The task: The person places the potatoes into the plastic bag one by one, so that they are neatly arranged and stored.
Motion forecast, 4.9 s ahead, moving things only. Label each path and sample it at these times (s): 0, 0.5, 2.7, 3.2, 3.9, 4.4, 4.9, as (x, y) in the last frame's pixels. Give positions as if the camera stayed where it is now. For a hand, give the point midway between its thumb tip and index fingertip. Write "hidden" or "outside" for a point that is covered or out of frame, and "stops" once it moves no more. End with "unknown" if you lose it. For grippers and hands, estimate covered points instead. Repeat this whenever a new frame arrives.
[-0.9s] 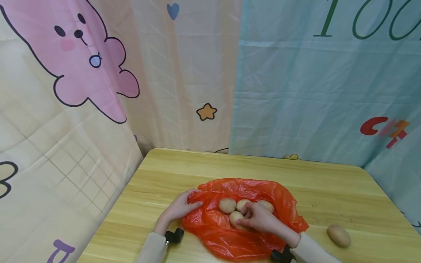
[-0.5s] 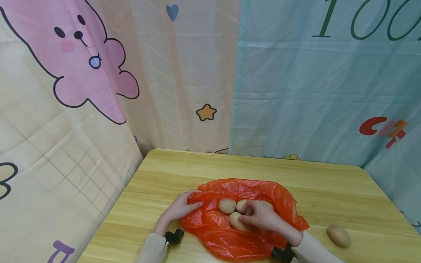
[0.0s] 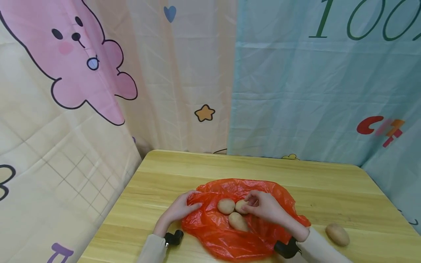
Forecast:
brown potato: (337, 235) hidden hidden hidden (323, 214) (312, 202) (301, 195)
right hand: (242, 206) (261, 184) unknown

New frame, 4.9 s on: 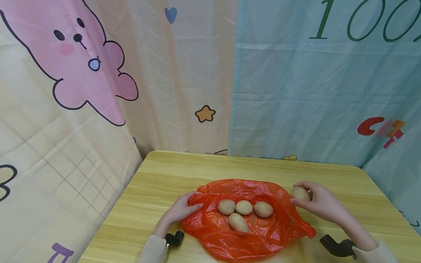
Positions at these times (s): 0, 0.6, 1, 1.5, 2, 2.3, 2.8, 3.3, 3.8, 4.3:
brown potato: (301, 196) (283, 194) (273, 198) (264, 207) (262, 211) (261, 214) (261, 218) (261, 221) (261, 222) hidden
right hand: (291, 195) (274, 196) (265, 202) (259, 211) (256, 216) (255, 217) (255, 220) (255, 223) (253, 223) unknown

